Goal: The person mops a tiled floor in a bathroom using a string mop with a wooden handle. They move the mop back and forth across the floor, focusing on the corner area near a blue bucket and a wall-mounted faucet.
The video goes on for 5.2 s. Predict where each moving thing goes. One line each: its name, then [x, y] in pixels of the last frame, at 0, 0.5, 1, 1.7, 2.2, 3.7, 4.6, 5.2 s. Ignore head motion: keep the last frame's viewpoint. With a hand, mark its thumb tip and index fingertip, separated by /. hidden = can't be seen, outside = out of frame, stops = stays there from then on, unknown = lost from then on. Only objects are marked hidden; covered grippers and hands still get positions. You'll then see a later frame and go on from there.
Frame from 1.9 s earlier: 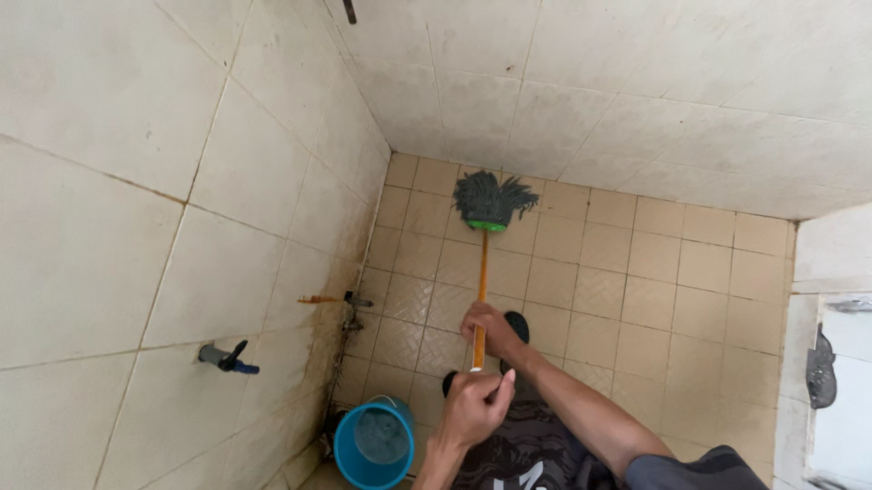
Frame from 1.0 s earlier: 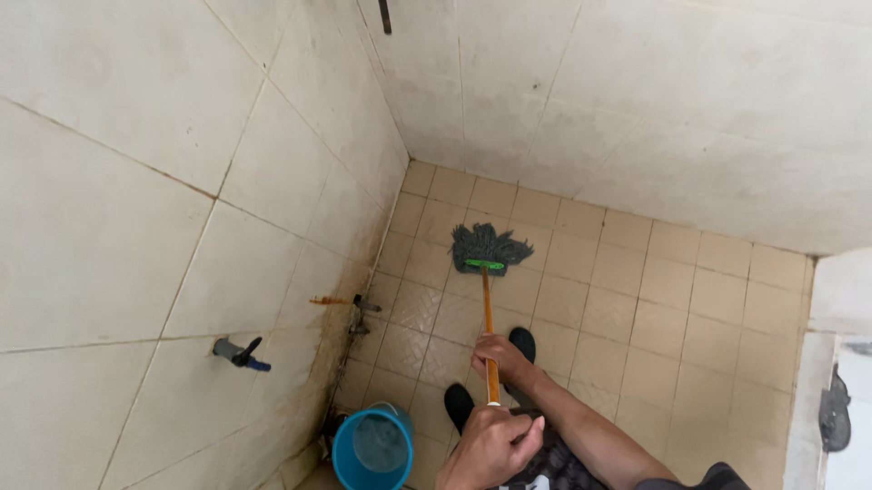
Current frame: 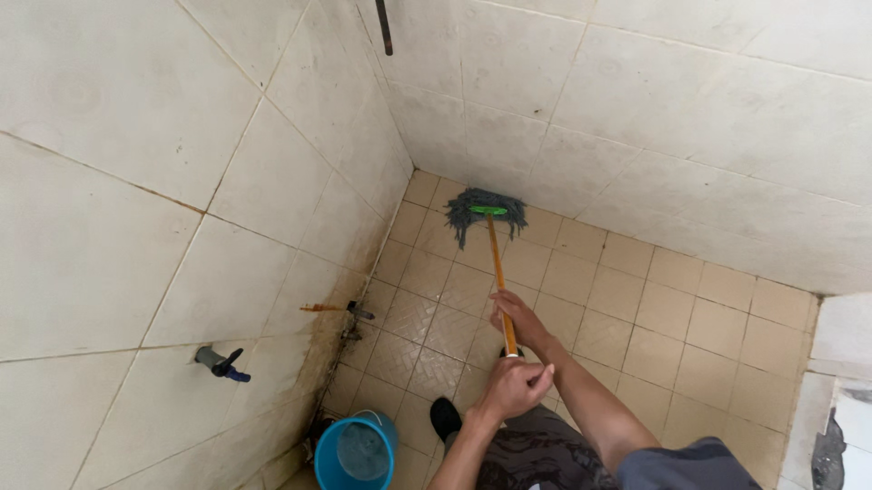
string mop with wooden handle: [497, 261] [470, 336] [414, 453] [419, 342] [435, 249] [381, 339] [399, 214] [380, 274]
left hand: [551, 368]/[533, 387] [506, 462]/[491, 484] outside [447, 487]/outside [473, 346]/[457, 366] [418, 469]/[399, 485] [435, 294]/[419, 319] [398, 370]/[386, 394]
right hand: [492, 319]/[497, 314] [458, 400]/[471, 400] [401, 486]/outside [416, 408]/[427, 410] [431, 305]/[439, 307] [393, 394]/[401, 399] [408, 276]/[415, 275] [387, 340]/[391, 340]

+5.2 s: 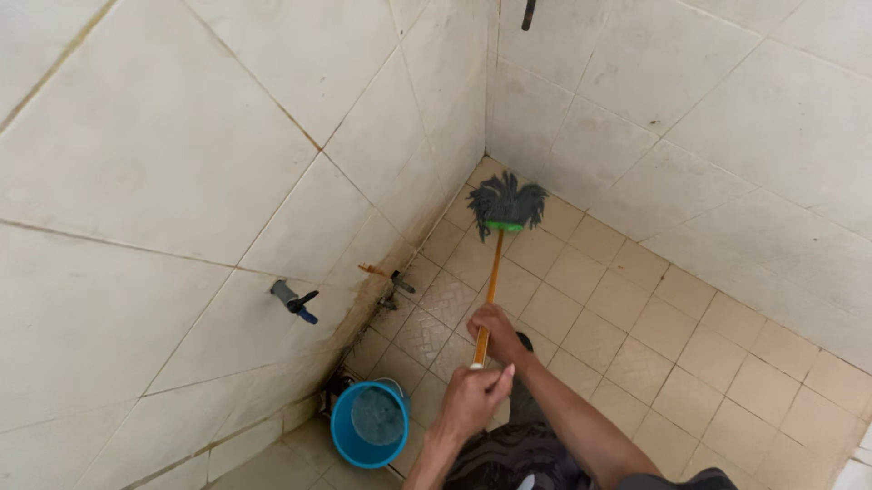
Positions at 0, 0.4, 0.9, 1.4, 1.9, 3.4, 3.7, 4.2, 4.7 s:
string mop with wooden handle: [495, 268] [451, 343] [457, 324] [480, 248] [470, 272] [454, 270] [463, 267] [461, 350] [459, 366]
left hand: [513, 371]/[493, 391] [474, 473]/outside [499, 465]/[476, 479] [540, 351]/[521, 374] [504, 376]/[495, 403] [510, 380]/[493, 397] [523, 377]/[504, 396] outside outside
right hand: [474, 335]/[481, 336] [432, 403]/[442, 409] [444, 389]/[455, 396] [476, 316]/[488, 318] [449, 336]/[469, 342] [460, 337]/[473, 333] [467, 332]/[478, 333] [456, 420]/[467, 420] [447, 432]/[458, 438]

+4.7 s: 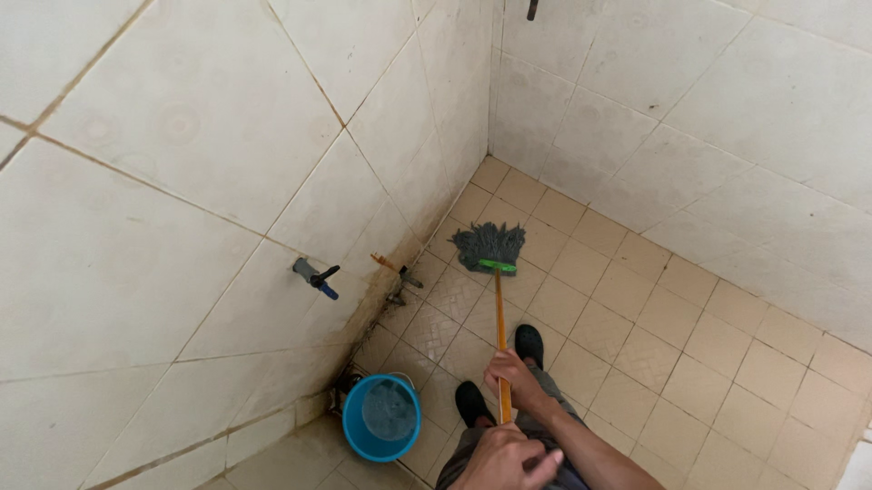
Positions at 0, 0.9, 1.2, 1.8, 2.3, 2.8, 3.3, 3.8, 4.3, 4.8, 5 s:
string mop with wooden handle: [500, 312] [521, 174] [523, 174] [523, 268] [513, 304] [523, 255] [527, 172] [527, 214] [512, 307] [526, 272] [540, 241]
left hand: [558, 458]/[536, 462] [571, 271]/[554, 288] [580, 279]/[567, 295] [583, 377]/[561, 399] [586, 452]/[553, 472] [592, 391]/[568, 410] [585, 271]/[573, 289] [584, 315]/[566, 336] [563, 438]/[538, 455] [580, 397]/[559, 415] [598, 357]/[579, 375]
right hand: [487, 381]/[498, 384] [514, 247]/[522, 246] [518, 248]/[520, 247] [510, 341]/[522, 341] [503, 372]/[516, 380] [521, 333]/[536, 332] [523, 244]/[531, 242] [516, 283]/[528, 284] [496, 373]/[508, 377] [515, 342]/[525, 343] [531, 318]/[544, 315]

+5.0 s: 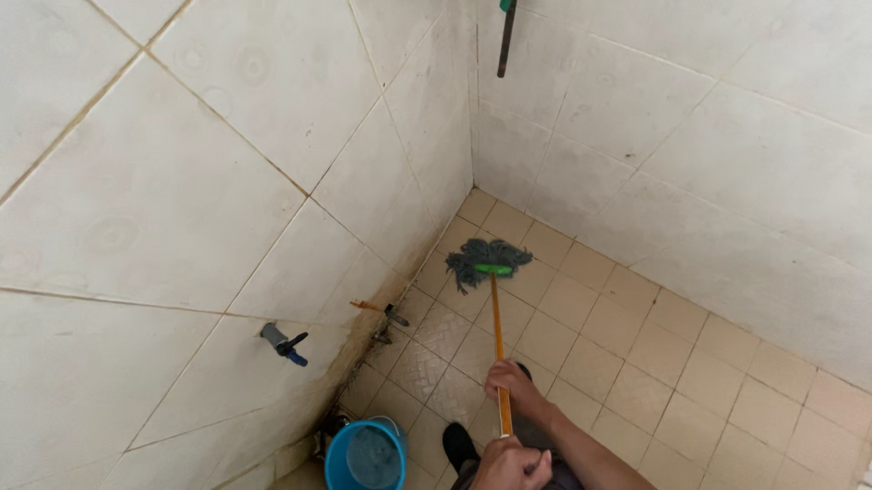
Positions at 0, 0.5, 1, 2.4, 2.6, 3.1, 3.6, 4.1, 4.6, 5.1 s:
string mop with wooden handle: [497, 318] [509, 259] [510, 305] [484, 326] [485, 298] [489, 223] [497, 174] [520, 188] [528, 262] [517, 278]
left hand: [549, 455]/[529, 473] [563, 370]/[552, 385] [561, 424]/[548, 441] [535, 461]/[517, 481] [537, 424]/[521, 442] [543, 319]/[529, 337] [563, 251]/[552, 267] [579, 271]/[558, 291] [567, 341]/[560, 351] [550, 363]/[530, 383]
right hand: [490, 396]/[502, 394] [506, 327]/[515, 328] [498, 370]/[511, 372] [472, 393]/[479, 396] [477, 369]/[485, 370] [482, 291]/[492, 292] [499, 242]/[510, 242] [507, 245]/[524, 248] [505, 306]/[523, 316] [493, 335]/[514, 332]

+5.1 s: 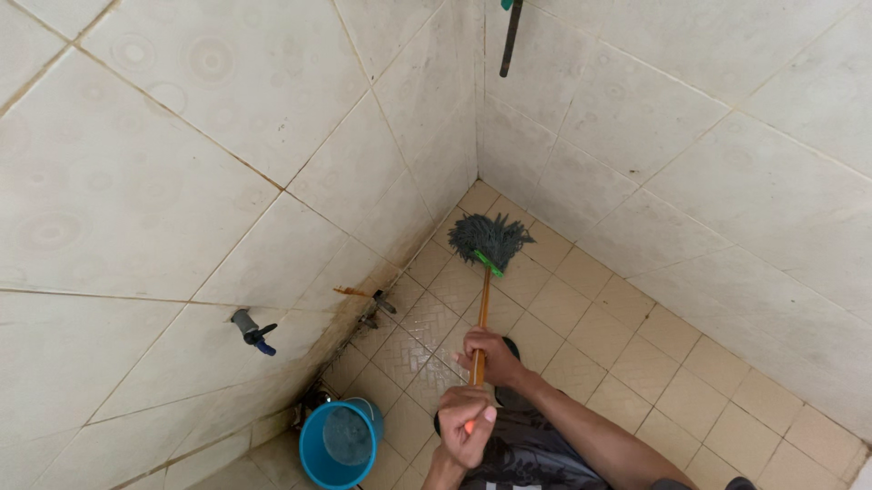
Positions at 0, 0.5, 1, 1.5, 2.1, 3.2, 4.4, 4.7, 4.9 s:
string mop with wooden handle: [484, 306] [497, 251] [499, 175] [486, 141] [488, 200] [477, 237] [493, 183] [494, 239] [488, 279]
left hand: [493, 410]/[471, 425] [521, 318]/[493, 337] [507, 235]/[482, 256] [486, 191]/[465, 210] [495, 278]/[472, 298] [477, 298]/[450, 316] [516, 247]/[507, 268] [495, 298]/[489, 323] [480, 343]/[475, 369]
right hand: [456, 357]/[478, 357] [477, 293]/[491, 297] [479, 234]/[487, 233] [462, 195]/[473, 195] [470, 268]/[479, 264] [456, 286]/[465, 289] [481, 238]/[488, 232] [474, 286]/[487, 287] [463, 317]/[480, 323]

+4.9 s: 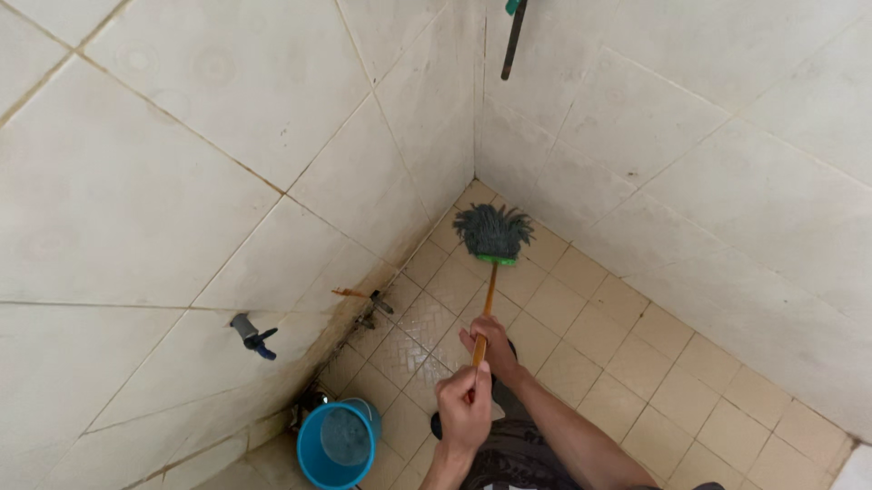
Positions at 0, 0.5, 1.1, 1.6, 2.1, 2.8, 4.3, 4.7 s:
string mop with wooden handle: [489, 295] [488, 319] [507, 234] [509, 224] [518, 280] [532, 348] [523, 414] [519, 454]
left hand: [483, 365]/[478, 392] [547, 477]/[532, 466] [570, 327]/[565, 334] [569, 306]/[561, 321] [568, 376]/[561, 394] outside outside outside
right hand: [463, 333]/[480, 339] [472, 376]/[488, 379] [498, 292]/[509, 296] [497, 277]/[514, 278] [504, 334]/[517, 337] [506, 382]/[522, 395] [485, 450]/[499, 460] outside

